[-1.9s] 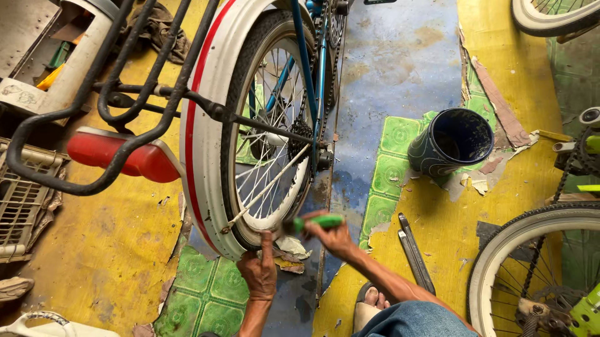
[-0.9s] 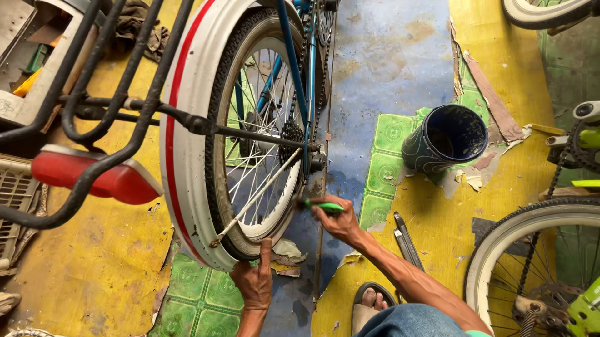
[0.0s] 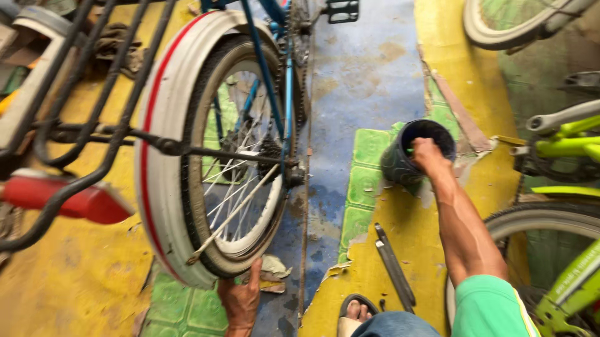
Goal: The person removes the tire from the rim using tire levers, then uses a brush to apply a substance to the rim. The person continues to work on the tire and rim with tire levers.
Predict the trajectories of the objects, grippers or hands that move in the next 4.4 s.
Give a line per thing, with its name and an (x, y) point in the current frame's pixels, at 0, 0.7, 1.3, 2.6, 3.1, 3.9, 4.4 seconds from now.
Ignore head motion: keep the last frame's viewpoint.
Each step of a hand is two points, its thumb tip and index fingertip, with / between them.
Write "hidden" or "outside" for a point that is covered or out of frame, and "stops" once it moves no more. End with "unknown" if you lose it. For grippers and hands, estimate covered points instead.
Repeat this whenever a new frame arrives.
green-handled brush: (412, 151) (286, 240) (306, 221) (298, 244) (285, 250) (287, 251) (427, 161)
left hand: (258, 262)/(246, 255) (247, 263)/(239, 258) (239, 271)/(224, 263) (242, 266)/(232, 262) (256, 263)/(235, 256) (246, 273)/(225, 263) (262, 263)/(250, 255)
right hand: (410, 147)/(412, 145) (284, 239)/(276, 235) (298, 221)/(294, 216) (294, 245)/(288, 240) (284, 251)/(277, 246) (288, 246)/(283, 243) (424, 168)/(424, 166)

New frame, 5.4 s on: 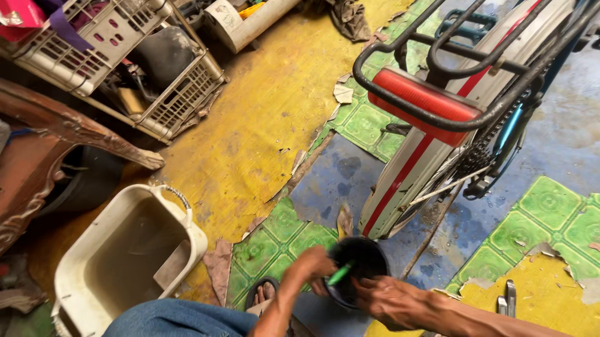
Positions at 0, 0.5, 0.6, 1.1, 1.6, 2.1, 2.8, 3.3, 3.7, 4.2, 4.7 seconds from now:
bicycle rear wheel with white rim and tire: (455, 154) (455, 154) (455, 154) (455, 154) (455, 154) (439, 146) (447, 142) stops
blue patterned can: (356, 273) (286, 202) (298, 211) (316, 246) (278, 172) (304, 172) stops
flat metal tire lever: outside outside outside outside outside outside outside (531, 315) (527, 310) (514, 309) (499, 310)
left hand: (338, 270)/(331, 278) (255, 210)/(258, 219) (263, 215)/(257, 214) (268, 239)/(257, 241) (239, 172)/(249, 181) (344, 241)/(333, 234) (424, 282)/(422, 282) (461, 288)/(460, 286) (448, 274)/(445, 269) (437, 268)/(439, 269) (419, 255)/(421, 269)
right hand: (374, 313)/(359, 295) (398, 263)/(390, 257) (389, 265)/(374, 255) (456, 265)/(455, 257) (491, 321)/(514, 330) (500, 329)/outside (501, 334)/outside (483, 310)/(486, 307) (474, 301)/(482, 300) (465, 299)/(472, 296) (456, 300)/(461, 296)

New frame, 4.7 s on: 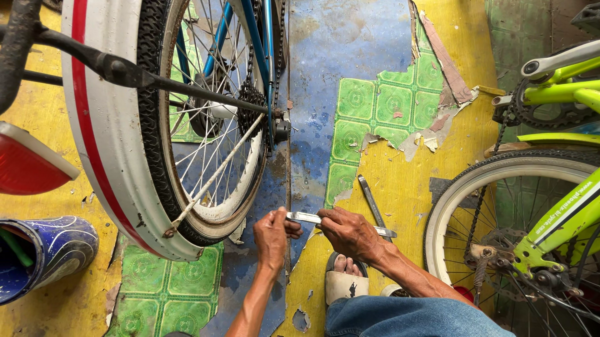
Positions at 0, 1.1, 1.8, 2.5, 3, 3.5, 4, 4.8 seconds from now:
flat metal tire lever: (340, 225) (317, 189) (279, 189) (326, 200) stops
left hand: (283, 208)/(292, 218) (277, 245)/(261, 226) (179, 250)/(209, 220) (213, 243)/(214, 227) (207, 245)/(215, 227) (222, 232)/(219, 220) (209, 236)/(209, 222) (215, 237)/(216, 223)
right hand: (323, 228)/(323, 222) (295, 193)/(298, 191) (251, 206)/(243, 198) (245, 209)/(238, 189) (234, 220)/(221, 200) (218, 234)/(211, 210) (238, 228)/(236, 206) (236, 221)/(234, 216)

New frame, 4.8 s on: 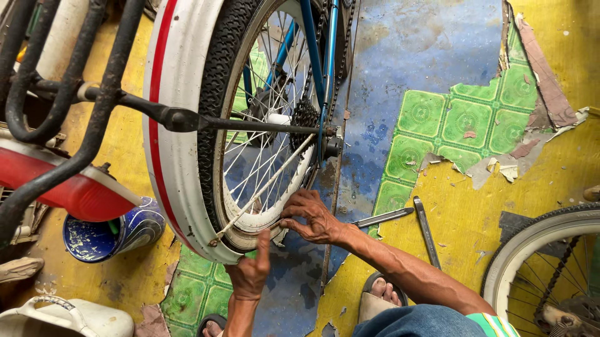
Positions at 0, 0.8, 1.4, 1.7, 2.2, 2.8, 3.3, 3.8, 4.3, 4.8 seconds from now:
bicycle rear wheel with white rim and tire: (262, 122) (264, 121) (262, 122) (262, 120) (262, 115) (274, 115) (274, 113) (278, 109) (281, 109) (275, 113)
flat metal tire lever: (377, 219) (377, 219) (377, 219) (377, 219) (377, 219) (371, 227) (340, 179) (327, 179) (307, 235) (296, 254)
left hand: (261, 237)/(264, 225) (259, 234)/(256, 226) (262, 239)/(261, 229) (262, 236)/(246, 224) (264, 233)/(267, 219) (272, 230)/(266, 215) (272, 226)/(258, 212) (274, 227)/(273, 216) (268, 228)/(272, 211) (268, 226)/(258, 212)
right hand: (282, 227)/(281, 221) (305, 201)/(322, 185) (296, 194)/(295, 186) (295, 196)/(294, 187) (303, 212)/(303, 207) (377, 227)/(369, 217) (339, 182)/(324, 179) (335, 179)/(320, 184) (307, 236)/(306, 214) (294, 248)/(289, 230)

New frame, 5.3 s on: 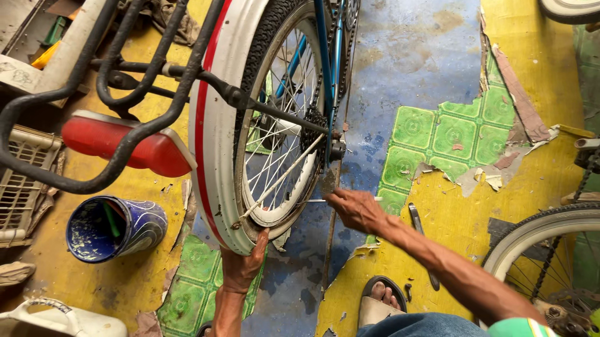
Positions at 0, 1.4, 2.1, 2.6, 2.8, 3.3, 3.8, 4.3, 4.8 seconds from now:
flat metal tire lever: (342, 200) (310, 252) (327, 233) (343, 188) (341, 185) (326, 224) (310, 251) (310, 242) (349, 210)
left hand: (265, 233)/(260, 223) (278, 231)/(273, 216) (264, 233)/(261, 231) (267, 233)/(262, 226) (267, 232)/(264, 227) (267, 235)/(267, 233) (279, 235)/(269, 221) (269, 231)/(270, 217) (279, 225)/(255, 212)
right hand: (337, 203)/(329, 200) (301, 241)/(297, 224) (315, 237)/(306, 231) (320, 199)/(323, 195) (319, 197)/(321, 193) (312, 222)/(309, 217) (299, 240)/(293, 230) (297, 239)/(293, 237) (331, 211)/(333, 208)

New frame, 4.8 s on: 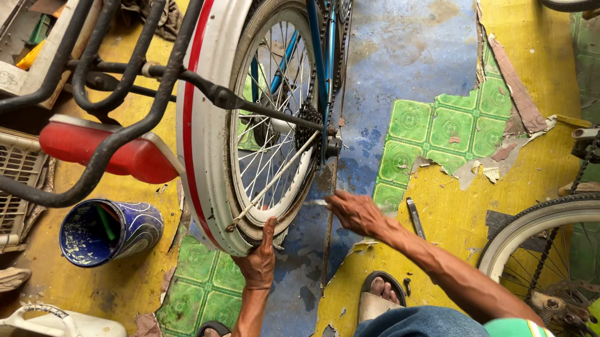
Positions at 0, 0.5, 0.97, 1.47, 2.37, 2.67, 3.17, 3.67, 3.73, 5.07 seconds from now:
bicycle rear wheel with white rim and tire: (277, 120) (276, 122) (278, 125) (275, 122) (279, 121) (277, 121) (265, 120) stops
flat metal tire lever: (347, 206) (340, 182) (336, 190) (302, 252) (326, 239) (381, 226) stops
left hand: (276, 224)/(251, 210) (276, 225)/(256, 212) (273, 227)/(259, 214) (275, 236)/(268, 222) (265, 219)/(224, 201) (285, 238)/(265, 229) (293, 226)/(287, 208) (292, 225)/(288, 216) (293, 225)/(289, 215) (263, 242)/(271, 222)
right hand: (328, 208)/(331, 204) (316, 194)/(330, 194) (312, 200)/(321, 202) (292, 230)/(291, 234) (314, 238)/(321, 238) (349, 229)/(348, 218) (304, 209)/(299, 193) (302, 208)/(294, 195) (302, 207)/(296, 194) (291, 218)/(283, 188)

